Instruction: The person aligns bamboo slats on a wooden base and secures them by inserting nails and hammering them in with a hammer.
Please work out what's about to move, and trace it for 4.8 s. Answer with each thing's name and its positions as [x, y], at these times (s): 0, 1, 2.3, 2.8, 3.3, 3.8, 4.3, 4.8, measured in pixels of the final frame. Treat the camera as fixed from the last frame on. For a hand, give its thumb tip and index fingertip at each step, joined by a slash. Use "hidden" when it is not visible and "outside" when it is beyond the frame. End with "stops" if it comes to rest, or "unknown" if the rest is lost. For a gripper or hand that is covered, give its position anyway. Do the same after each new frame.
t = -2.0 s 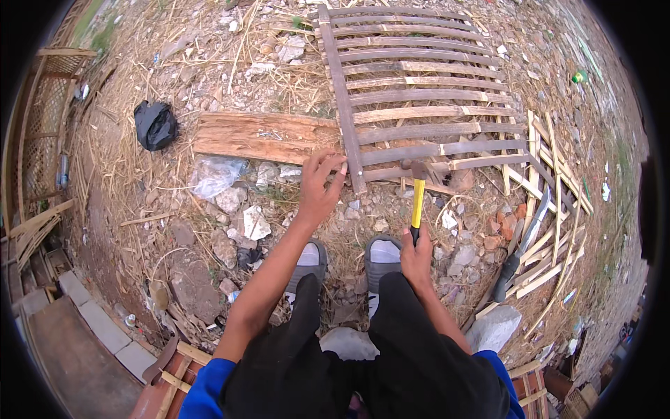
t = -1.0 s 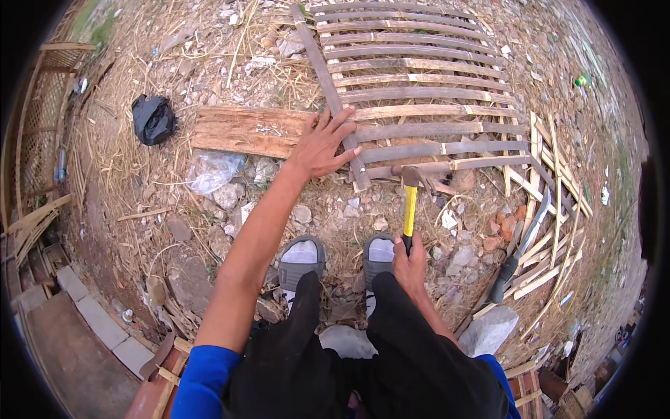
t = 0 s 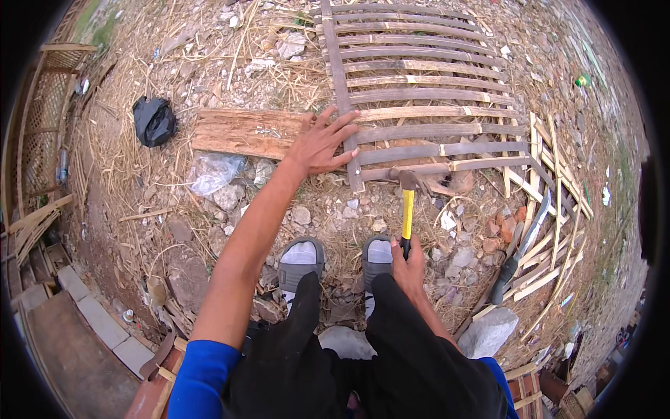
yellow-handled claw hammer: [407, 213] [403, 210] [411, 171] [402, 179] [404, 186] [403, 198] [382, 154] [384, 155]
left hand: [352, 153]/[353, 128] [358, 149]/[348, 117] [361, 150]/[332, 112] unknown
right hand: [393, 243]/[398, 244] [390, 241]/[396, 239] [404, 217]/[411, 219] [401, 220]/[406, 222] [398, 227]/[405, 220] [390, 231]/[400, 232] [353, 194]/[377, 185] [353, 190]/[376, 183]

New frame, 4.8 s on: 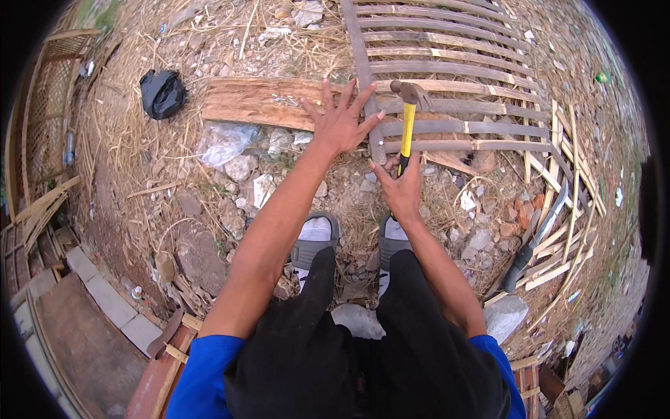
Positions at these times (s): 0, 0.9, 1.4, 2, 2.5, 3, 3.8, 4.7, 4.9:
yellow-handled claw hammer: [407, 129] [413, 173] [414, 177] [414, 178] [418, 179] [423, 185] [410, 198] [410, 202] [419, 204]
dark bamboo cross slat: [363, 70] [364, 73] [364, 75] [363, 71] [368, 70] [367, 70] [365, 67] [360, 64] [356, 57]
right hand: [374, 163]/[398, 157] [424, 209]/[432, 203] [420, 213]/[427, 206] [420, 214]/[425, 206] [422, 214]/[426, 207] [424, 217]/[428, 214] [414, 224]/[421, 224] stops

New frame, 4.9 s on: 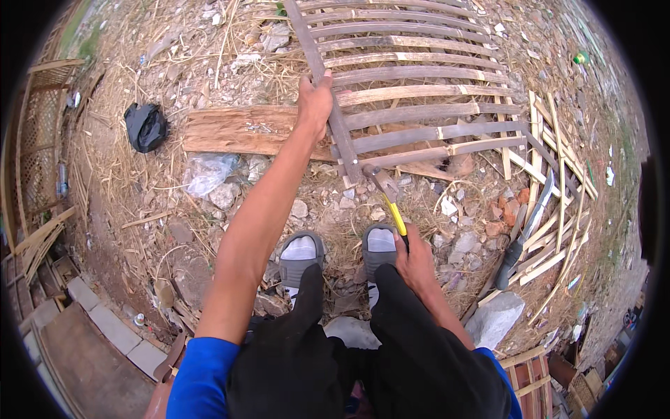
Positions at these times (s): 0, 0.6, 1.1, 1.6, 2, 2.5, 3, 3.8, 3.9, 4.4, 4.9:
yellow-handled claw hammer: [396, 215] [423, 225] [429, 227] [447, 218] [452, 215] [445, 203] [443, 197] [445, 192] [452, 186] [446, 192] [452, 190]
bamboo slat panel: [406, 65] [345, 65] [329, 68] [339, 64] stops
dark bamboo cross slat: [319, 78] [267, 103] [307, 140] [323, 141] [320, 139] [319, 136] [322, 136] [322, 135] [320, 136] [322, 135] [326, 134]
left hand: [332, 72]/[328, 77] [286, 102]/[278, 103] [329, 133]/[308, 135] [353, 140]/[341, 119] [349, 151]/[375, 139] [356, 153]/[377, 141] [358, 152]/[377, 142] [371, 153]/[379, 141] stops
right hand: [396, 237]/[401, 233] [413, 249]/[414, 248] [419, 251]/[418, 250] [433, 238]/[431, 242] [439, 235]/[437, 243] [439, 229]/[441, 225] [441, 227]/[445, 217] [446, 224]/[450, 215] [452, 221]/[456, 211] [444, 223]/[448, 217] [450, 222]/[457, 222]

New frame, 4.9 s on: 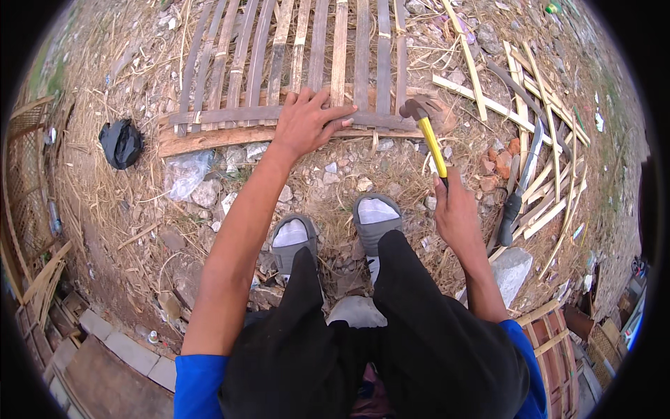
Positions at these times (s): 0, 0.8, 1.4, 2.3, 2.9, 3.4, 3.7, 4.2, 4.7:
yellow-handled claw hammer: [433, 147] [439, 153] [461, 99] [501, 126] [427, 138] [444, 154] [436, 140] [452, 126] [502, 159]
dark bamboo cross slat: [293, 113] [290, 115] [283, 116] [285, 113] [285, 114] [281, 114] [286, 112] [280, 113] [292, 107]
right hand: [438, 180]/[445, 179] [438, 182]/[447, 180] [454, 149]/[461, 147] [457, 155]/[462, 150] [430, 169]/[436, 168] [440, 183]/[445, 184] [435, 170]/[442, 171] [447, 160]/[450, 159] [470, 169]/[463, 171]

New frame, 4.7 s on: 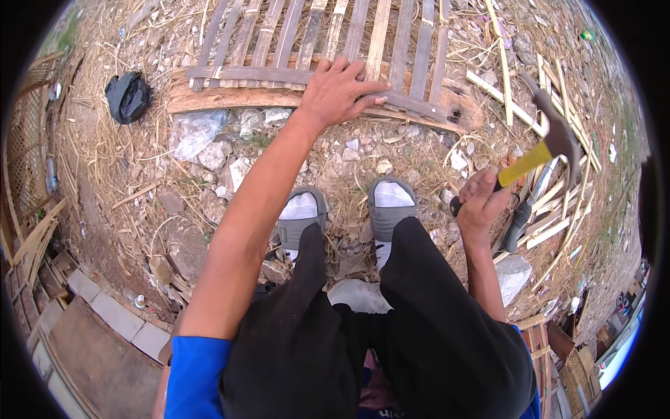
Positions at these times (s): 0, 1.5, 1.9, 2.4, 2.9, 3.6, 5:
yellow-handled claw hammer: [523, 167] [455, 187] [456, 185] [455, 186] [453, 186] [451, 188] [442, 185]
bamboo slat panel: [333, 21] [351, 8] outside outside outside [371, 4] [358, 14]
dark bamboo cross slat: [317, 79] [312, 86] outside outside [366, 39] [361, 88] [359, 96]
left hand: [378, 101]/[385, 88] [345, 116]/[357, 84] [362, 26]/outside outside [420, 69]/[431, 42] [363, 81]/[364, 53] [237, 92]/[236, 105]
right hand: [492, 171]/[484, 171] [436, 209]/[437, 212] [435, 208]/[437, 209] [432, 209]/[436, 210] [430, 210]/[434, 210] [428, 214]/[432, 212] [420, 210]/[424, 211]

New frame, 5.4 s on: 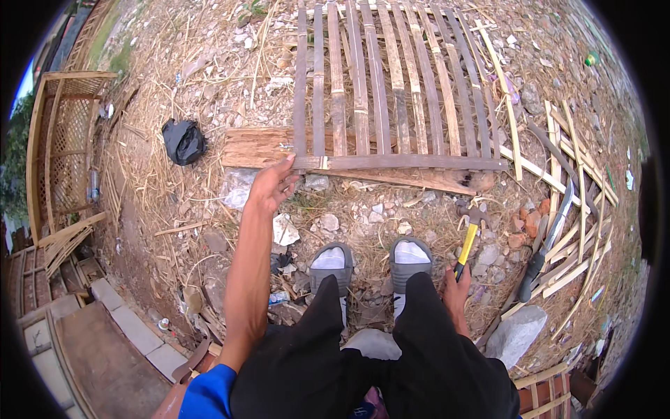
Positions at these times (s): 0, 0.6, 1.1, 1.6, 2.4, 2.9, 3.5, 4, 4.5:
yellow-handled claw hammer: [467, 244] [464, 242] [449, 245] [449, 245] [449, 245] [449, 245] [449, 245] [449, 245] hidden
bamboo slat panel: [396, 86] [406, 88] [421, 88] [424, 90] [495, 94] [490, 102] [473, 101] stops
dark bamboo cross slat: [398, 161] [415, 164] [446, 153] [447, 158] [506, 172] [494, 181] [486, 181] stops
left hand: [292, 156]/[293, 162] [305, 165]/[311, 165] [302, 162]/[310, 161] [306, 171]/[313, 166] [390, 168]/[395, 166] [407, 170]/[408, 172] [405, 168]/[404, 171] [304, 156]/[303, 144] [303, 154]/[302, 147]
right hand: [447, 268]/[451, 267] [445, 270]/[450, 266] [482, 223]/[470, 217] [465, 150]/[462, 148] [534, 170]/[534, 160] [517, 181]/[514, 175] [416, 192]/[414, 170] [414, 192]/[411, 172] [420, 197]/[413, 172]

